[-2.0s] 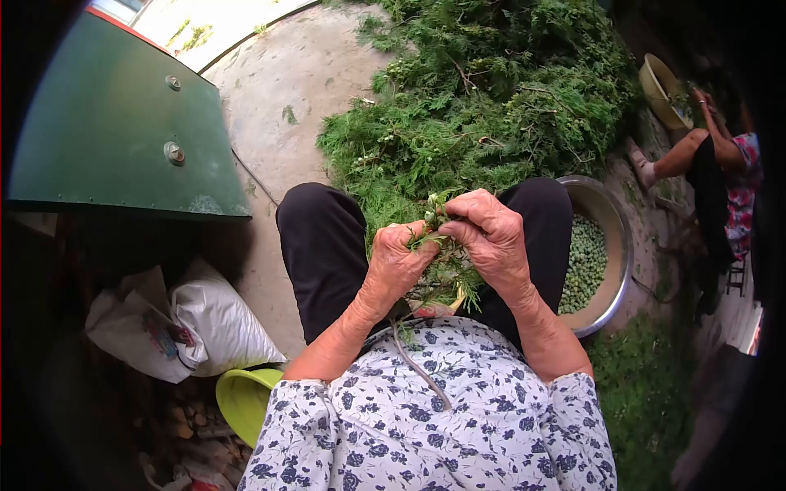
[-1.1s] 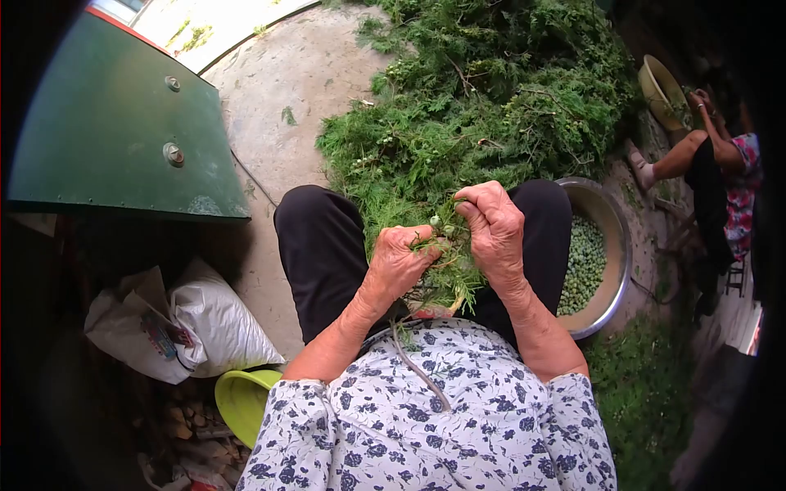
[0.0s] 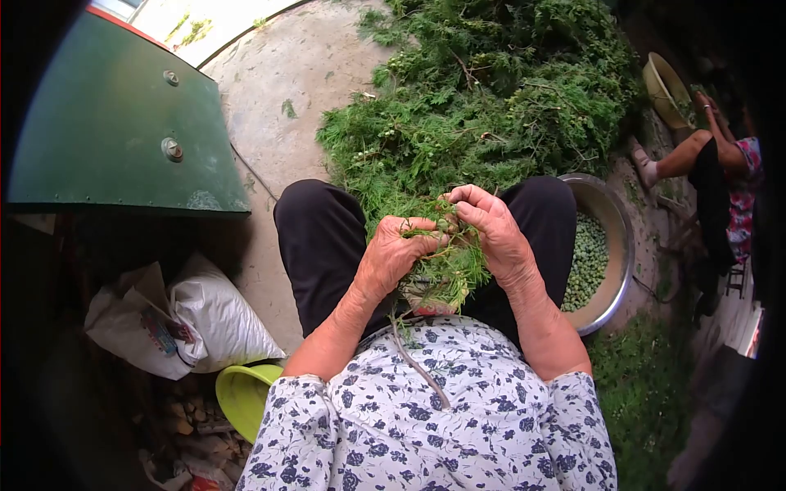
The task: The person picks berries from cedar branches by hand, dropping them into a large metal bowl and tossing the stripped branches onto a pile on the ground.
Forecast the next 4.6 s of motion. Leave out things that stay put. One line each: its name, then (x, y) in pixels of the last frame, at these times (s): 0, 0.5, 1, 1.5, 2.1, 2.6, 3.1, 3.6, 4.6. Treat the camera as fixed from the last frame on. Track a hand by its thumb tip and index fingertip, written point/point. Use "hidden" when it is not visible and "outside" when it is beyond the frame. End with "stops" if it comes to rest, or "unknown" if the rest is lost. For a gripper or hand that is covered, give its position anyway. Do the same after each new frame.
green cedar branch: (442, 261) (446, 262) (382, 224) (384, 217) (411, 172) (431, 76) (418, 74) (412, 91) (408, 86)
left hand: (439, 249)/(439, 246) (444, 243)/(444, 240) (353, 177)/(368, 191) (337, 174)/(363, 190) (378, 165)/(375, 160) (360, 80)/(361, 73) (411, 74)/(389, 59) (418, 70)/(420, 71) (412, 56)/(410, 75)
right hand: (457, 208)/(449, 197) (465, 202)/(453, 206) (618, 221)/(619, 210) (556, 198)/(548, 188) (445, 126)/(441, 119) (436, 75)/(439, 77) (399, 90)/(397, 90) (374, 129)/(372, 118) (425, 42)/(410, 42)

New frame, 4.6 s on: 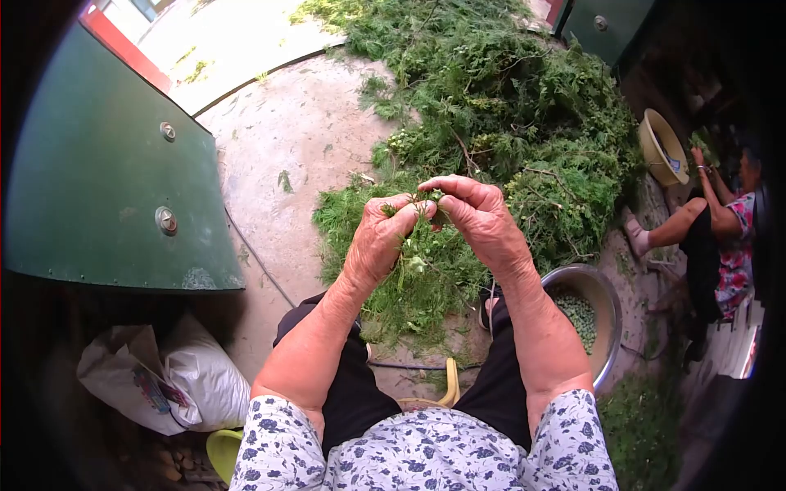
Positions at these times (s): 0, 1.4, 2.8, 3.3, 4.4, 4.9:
green cedar branch: (420, 245) (415, 232) (418, 235) (414, 229) (407, 213) (378, 247)
left hand: (427, 207)/(423, 225) (428, 208)/(430, 199) (437, 213)/(437, 205) (421, 198)/(422, 197) (399, 177)/(405, 184) (322, 166)/(348, 189)
right hand: (443, 194)/(426, 188) (442, 205)/(438, 198) (444, 200)/(442, 199) (463, 186)/(456, 180) (536, 195)/(531, 185) (606, 320)/(608, 313)

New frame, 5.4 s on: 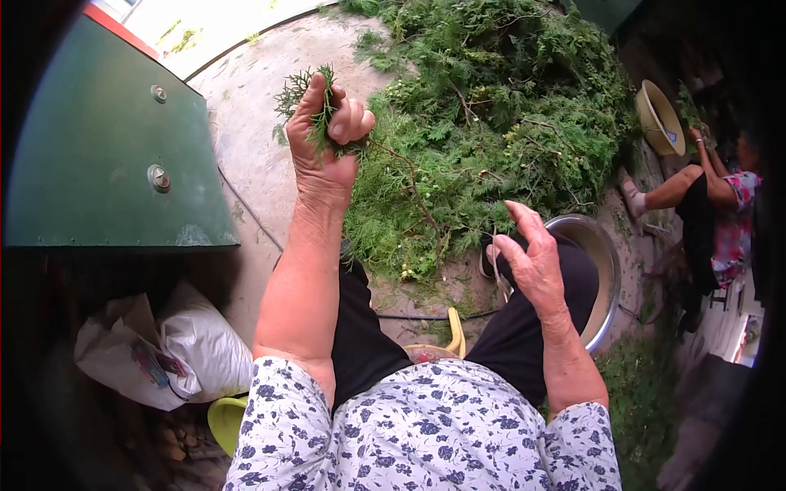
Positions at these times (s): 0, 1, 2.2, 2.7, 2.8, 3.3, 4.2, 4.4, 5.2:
green cedar branch: (375, 160) (402, 225) hidden hidden hidden hidden hidden hidden hidden
cedar branch with berries: hidden hidden hidden (446, 178) (446, 178) (436, 172) (382, 98) (383, 111) (423, 161)
left hand: (311, 77)/(334, 93) (241, 117)/(248, 116) (249, 114)/(259, 115) (258, 112)/(271, 111) (263, 110)/(277, 108) (294, 101)/(309, 98) (367, 96)/(368, 98) (374, 95)/(373, 91) (425, 131)/(433, 133)
right hand: (504, 239)/(514, 202) (478, 268)/(477, 262) (435, 196)/(433, 197) (459, 196)/(459, 194) (469, 186)/(472, 184) (457, 156)/(457, 161) (425, 136)/(427, 131) (410, 162)/(409, 160) (418, 116)/(419, 117)

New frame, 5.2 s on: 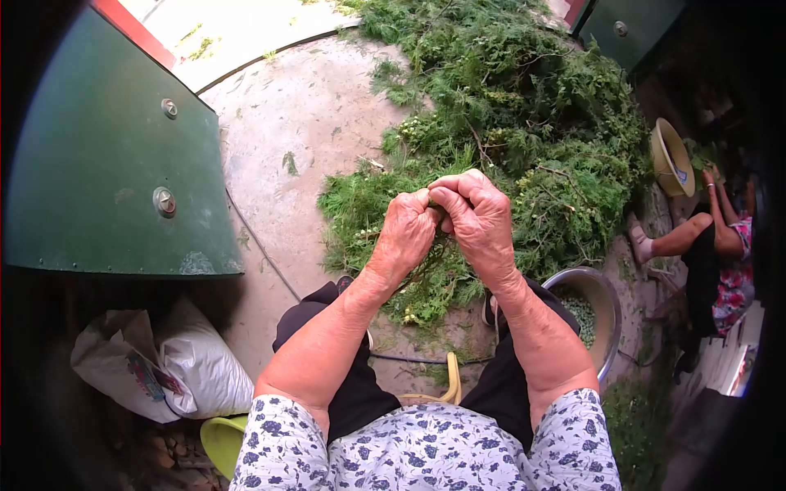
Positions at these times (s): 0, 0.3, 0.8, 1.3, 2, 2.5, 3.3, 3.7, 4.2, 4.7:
cedar branch with berries: (436, 233) (433, 233) (427, 214) (420, 191) (423, 198) (412, 198) (429, 203) (424, 195) (424, 196) (407, 201)
handful of green cedar berries: hidden hidden (484, 167) hidden hidden (462, 178) (458, 188) (460, 188) (467, 189) hidden
left hand: (440, 205)/(448, 205) (434, 199)/(438, 200) (432, 182)/(439, 196) (411, 158)/(417, 178) (434, 176)/(437, 200) (423, 182)/(427, 174) (450, 201)/(449, 197) (443, 187)/(446, 189) (438, 191)/(441, 188) (410, 167)/(414, 164)
right hand: (435, 193)/(435, 192) (431, 202)/(436, 189) (494, 154)/(486, 153) (470, 183)/(463, 183) (441, 204)/(443, 192) (467, 176)/(458, 171) (458, 179)/(450, 188) (472, 169)/(460, 169) (478, 169)/(462, 178) (451, 195)/(452, 181)

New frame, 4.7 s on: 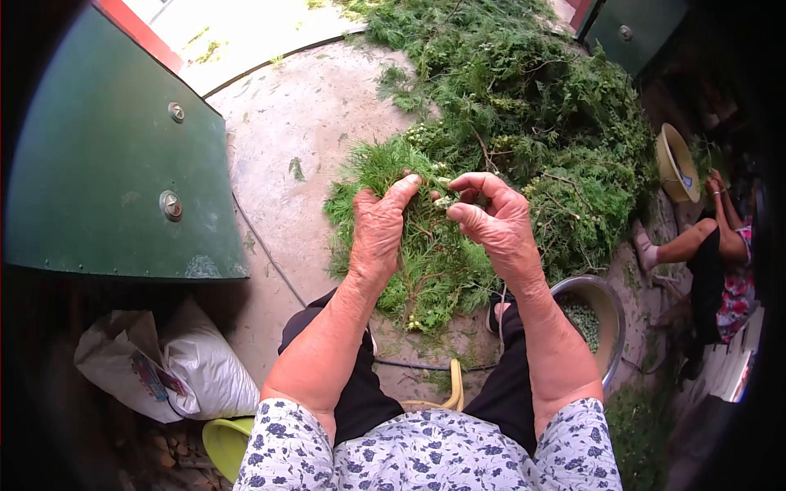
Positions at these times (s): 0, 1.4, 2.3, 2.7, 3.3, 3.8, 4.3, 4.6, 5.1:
cedar branch with berries: (411, 211) (436, 213) (430, 210) (435, 206) (429, 213) (422, 218) (433, 216) stops
left hand: (414, 178)/(418, 175) (455, 220)/(459, 214) (443, 227)/(453, 214) (451, 222)/(457, 211) (447, 199)/(453, 196) (437, 200)/(441, 196) (451, 208)/(452, 204) stops
right hand: (454, 207)/(456, 192) (477, 187)/(468, 204) (468, 198)/(468, 199) (478, 185)/(474, 182) (461, 207)/(469, 191) (468, 206)/(467, 193) (455, 203)/(462, 191) (460, 202)/(460, 197) (482, 182)/(468, 197)

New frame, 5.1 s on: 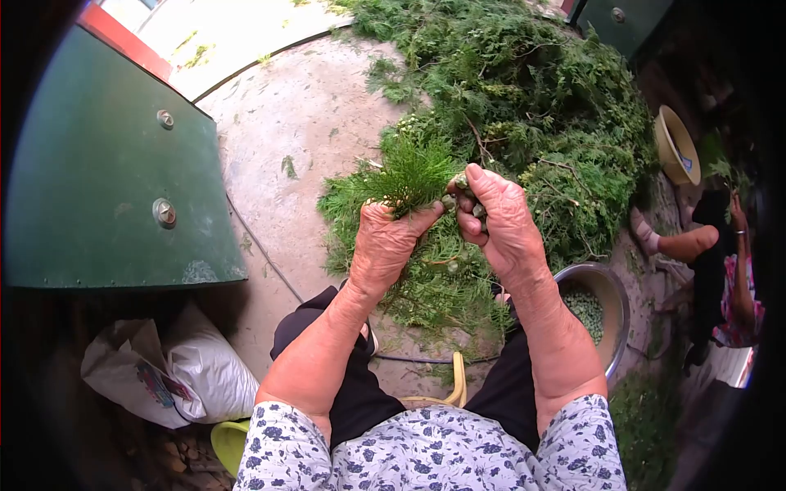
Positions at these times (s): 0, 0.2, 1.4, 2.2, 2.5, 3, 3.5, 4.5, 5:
cedar branch with berries: (424, 215) (421, 216) (423, 214) (408, 294) (395, 357) (396, 389) (411, 393) stops
handful of green cedar berries: (472, 203) (486, 197) (475, 195) (610, 325) hidden hidden hidden hidden hidden
left hand: (440, 205)/(439, 196) (432, 197)/(431, 189) (438, 202)/(440, 198) (422, 282)/(417, 260) (396, 341)/(403, 327) (381, 378)/(395, 358) (423, 393)/(419, 374) (428, 384)/(424, 372) (416, 386)/(421, 374)
right hand: (469, 173)/(456, 190) (488, 161)/(469, 170) (454, 187)/(454, 183) (616, 313)/(620, 301) (623, 348)/(627, 340) (598, 369)/(599, 357) (457, 382)/(453, 368) (448, 361)/(438, 363) (439, 379)/(430, 368)

